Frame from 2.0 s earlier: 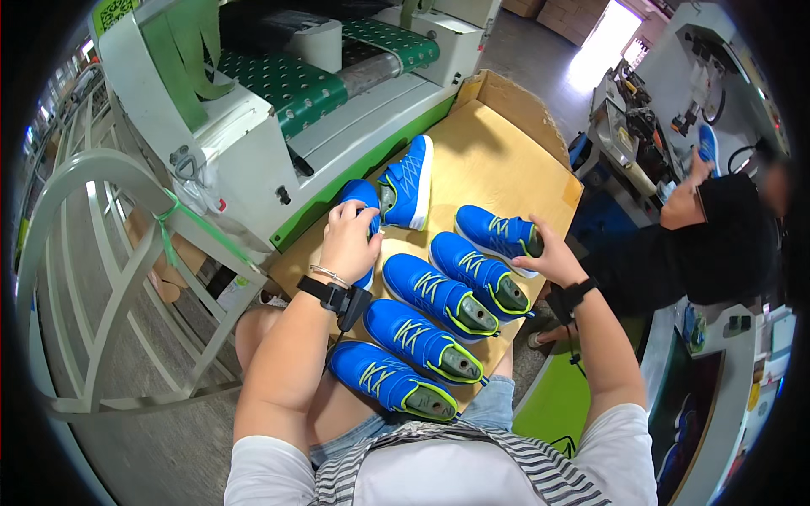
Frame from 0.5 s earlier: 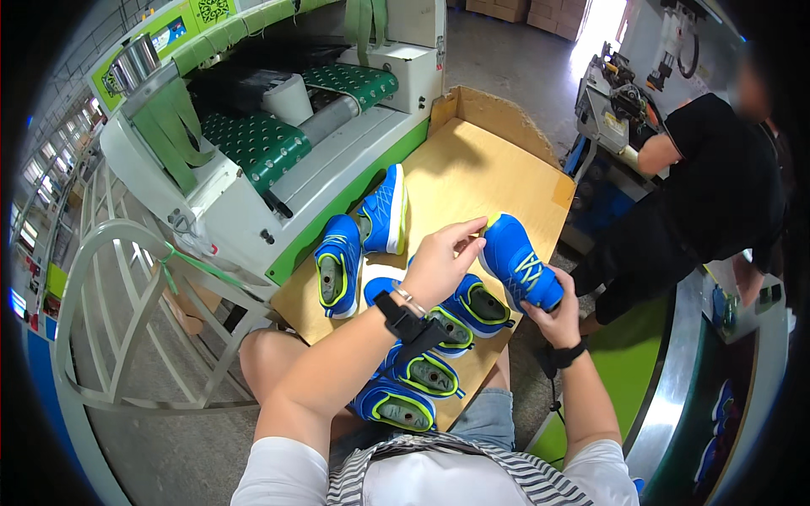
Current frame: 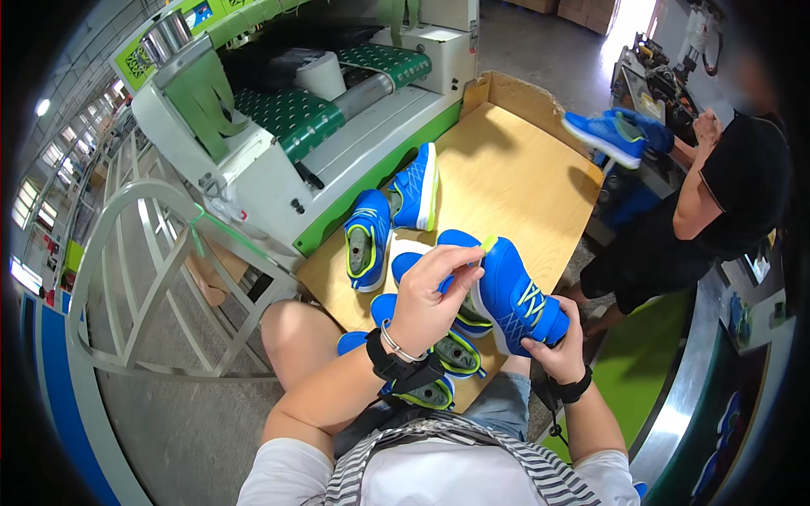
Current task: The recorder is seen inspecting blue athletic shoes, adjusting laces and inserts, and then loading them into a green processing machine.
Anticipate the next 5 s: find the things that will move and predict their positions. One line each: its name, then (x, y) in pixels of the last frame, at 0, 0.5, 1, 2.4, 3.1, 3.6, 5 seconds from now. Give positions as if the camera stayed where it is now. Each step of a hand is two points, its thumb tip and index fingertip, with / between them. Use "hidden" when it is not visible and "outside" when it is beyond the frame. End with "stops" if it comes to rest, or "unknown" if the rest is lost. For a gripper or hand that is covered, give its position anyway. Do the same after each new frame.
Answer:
blue athletic shoe: (516, 297) (505, 303) (501, 305) (491, 320) (472, 331) stops
left hand: (479, 274)/(481, 254) (460, 283)/(464, 264) (451, 288)/(451, 273) (402, 293)/(409, 286) (406, 316)/(407, 303) (397, 322)/(400, 311) (404, 325)/(405, 312)
right hand: (520, 343)/(546, 301) (508, 347)/(534, 305) (506, 352)/(533, 307) (511, 364)/(525, 313) (496, 376)/(511, 323) (491, 381)/(506, 331) (495, 381)/(509, 330)

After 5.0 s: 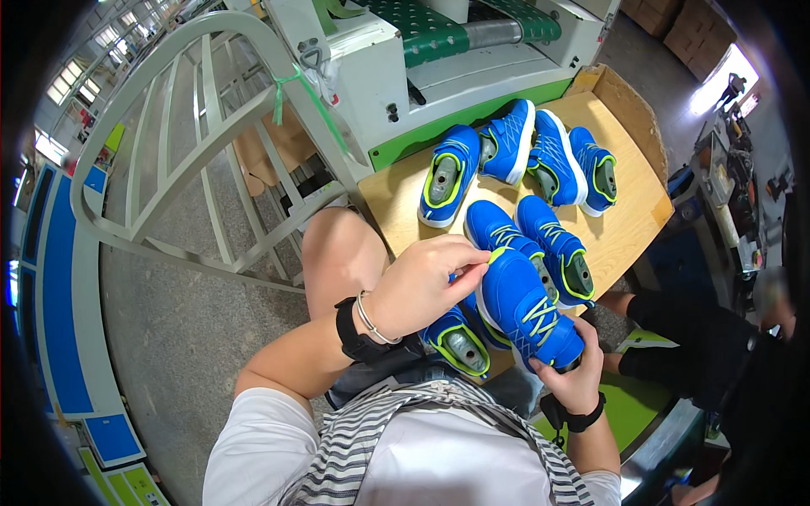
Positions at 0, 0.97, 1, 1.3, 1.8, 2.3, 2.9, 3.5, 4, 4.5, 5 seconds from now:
blue athletic shoe: (526, 307) (524, 308) (525, 308) (534, 307) (534, 307) (531, 307) (532, 308) (534, 312) (555, 319) (549, 316) (542, 325)
left hand: (482, 274)/(486, 260) (482, 271)/(484, 260) (482, 269)/(485, 258) (489, 256)/(499, 248) (493, 256)/(501, 248) (490, 261)/(494, 250) (488, 265)/(498, 253) (494, 277)/(504, 262) (521, 288)/(540, 266) (522, 265)/(533, 242) (517, 284)/(539, 264)
right hand: (534, 363)/(566, 317) (532, 364)/(565, 317) (533, 364)/(565, 317) (542, 357)/(572, 312) (542, 355)/(571, 311) (539, 360)/(568, 313) (540, 359)/(569, 314) (538, 364)/(568, 317) (552, 363)/(573, 314) (550, 364)/(575, 314) (533, 373)/(571, 324)

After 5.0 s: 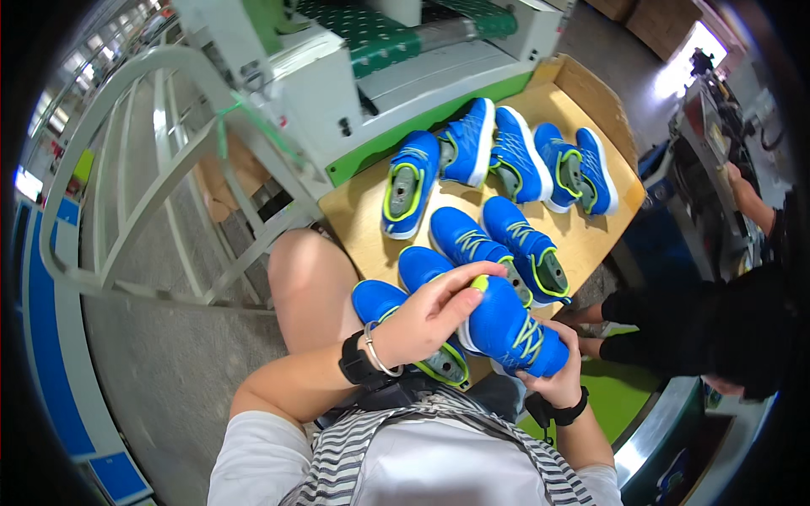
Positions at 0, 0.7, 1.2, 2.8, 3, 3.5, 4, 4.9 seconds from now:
blue athletic shoe: (513, 329) (583, 255) (569, 255) stops
blue athletic shoe: (595, 172) (595, 172) (590, 163) (548, 267) (527, 275) (486, 298) stops
left hand: (478, 295)/(500, 269) (439, 255)/(450, 238) (462, 286)/(469, 267) (523, 236)/(528, 187) (501, 250)/(509, 204) (431, 261)/(443, 239) (427, 266)/(435, 248) (423, 270)/(436, 249)
right hand: (511, 376)/(544, 321) (580, 284)/(605, 262) (578, 201)/(593, 174) (538, 332)/(579, 290) (522, 337)/(560, 294) (508, 346)/(529, 308) (505, 351)/(524, 313) (504, 352)/(524, 315)

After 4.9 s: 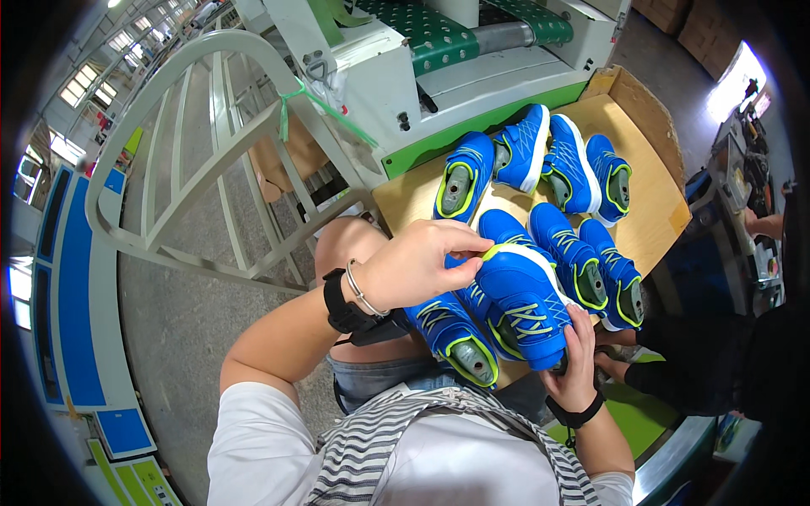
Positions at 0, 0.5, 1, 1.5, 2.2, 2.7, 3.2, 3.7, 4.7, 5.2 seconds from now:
left hand: (475, 267)/(490, 248) (476, 267)/(492, 246) (478, 268)/(493, 248) (485, 265)/(489, 253) (484, 244)/(489, 245) (489, 247)/(496, 245) (495, 245)/(514, 240) (498, 246)/(508, 238) (501, 245)/(509, 242) (490, 246)/(501, 239)
right hand: (538, 361)/(563, 326) (538, 360)/(565, 325) (536, 361)/(565, 325) (537, 362)/(563, 327) (549, 357)/(570, 317) (552, 358)/(571, 317) (550, 358)/(570, 319) (543, 361)/(569, 314) (541, 355)/(571, 310) (531, 363)/(558, 314)

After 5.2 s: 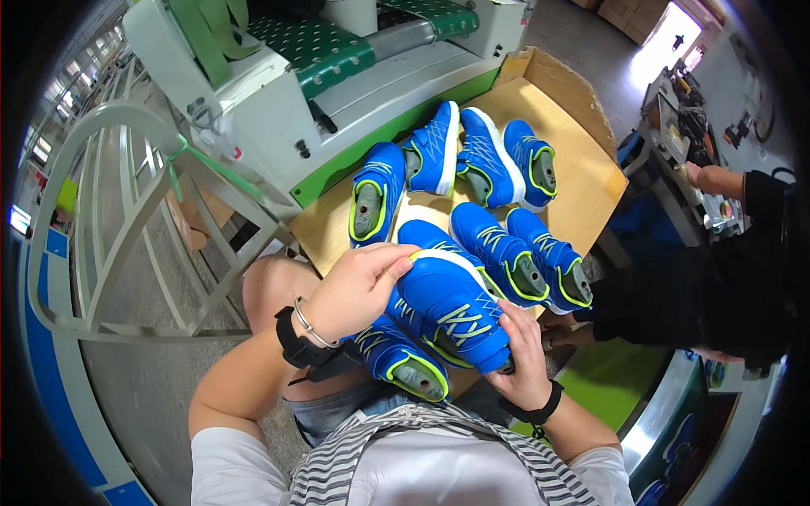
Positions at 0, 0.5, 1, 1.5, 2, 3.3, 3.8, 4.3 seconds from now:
blue athletic shoe: (456, 307) (462, 302) (469, 299) (427, 309) (423, 322) (457, 332) (457, 338) (451, 339)
left hand: (409, 263)/(420, 252) (412, 248)/(431, 246) (423, 247)/(440, 240) (460, 296)/(438, 230) (461, 310)/(450, 250) (494, 326)/(472, 276) (503, 330)/(475, 295) (492, 327)/(473, 284)
right hand: (483, 365)/(498, 315) (490, 358)/(507, 304) (493, 350)/(515, 297) (521, 317)/(514, 292) (491, 261)/(486, 249) (523, 295)/(530, 287) (531, 315)/(537, 307) (523, 313)/(520, 301)

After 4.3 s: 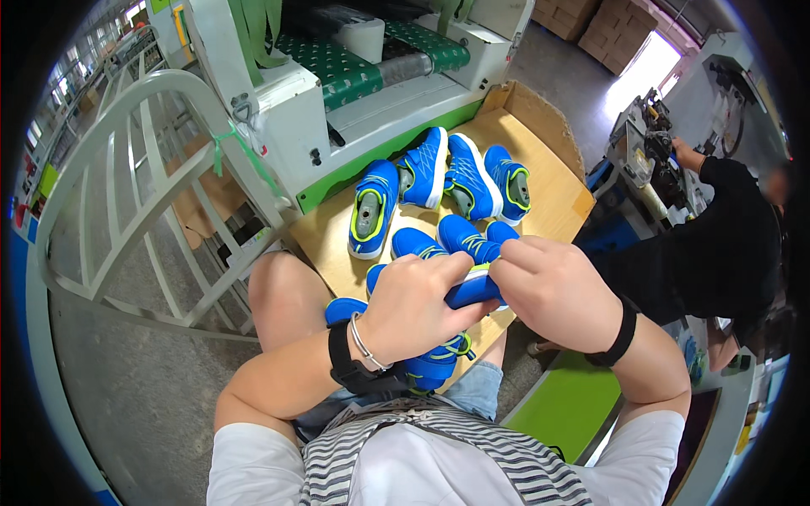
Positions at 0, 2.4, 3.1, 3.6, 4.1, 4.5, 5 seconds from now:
blue athletic shoe: (452, 319) hidden (431, 259) (424, 231) (228, 306) (204, 250) (224, 241)
blue athletic shoe: hidden hidden hidden hidden hidden (553, 229) (537, 233)
left hand: (485, 307)/(469, 272) (393, 240)/(398, 222) (395, 236)/(397, 214) (451, 330)/(326, 184) (247, 329)/(217, 269) (184, 250)/(171, 230) (315, 284)/(333, 258)

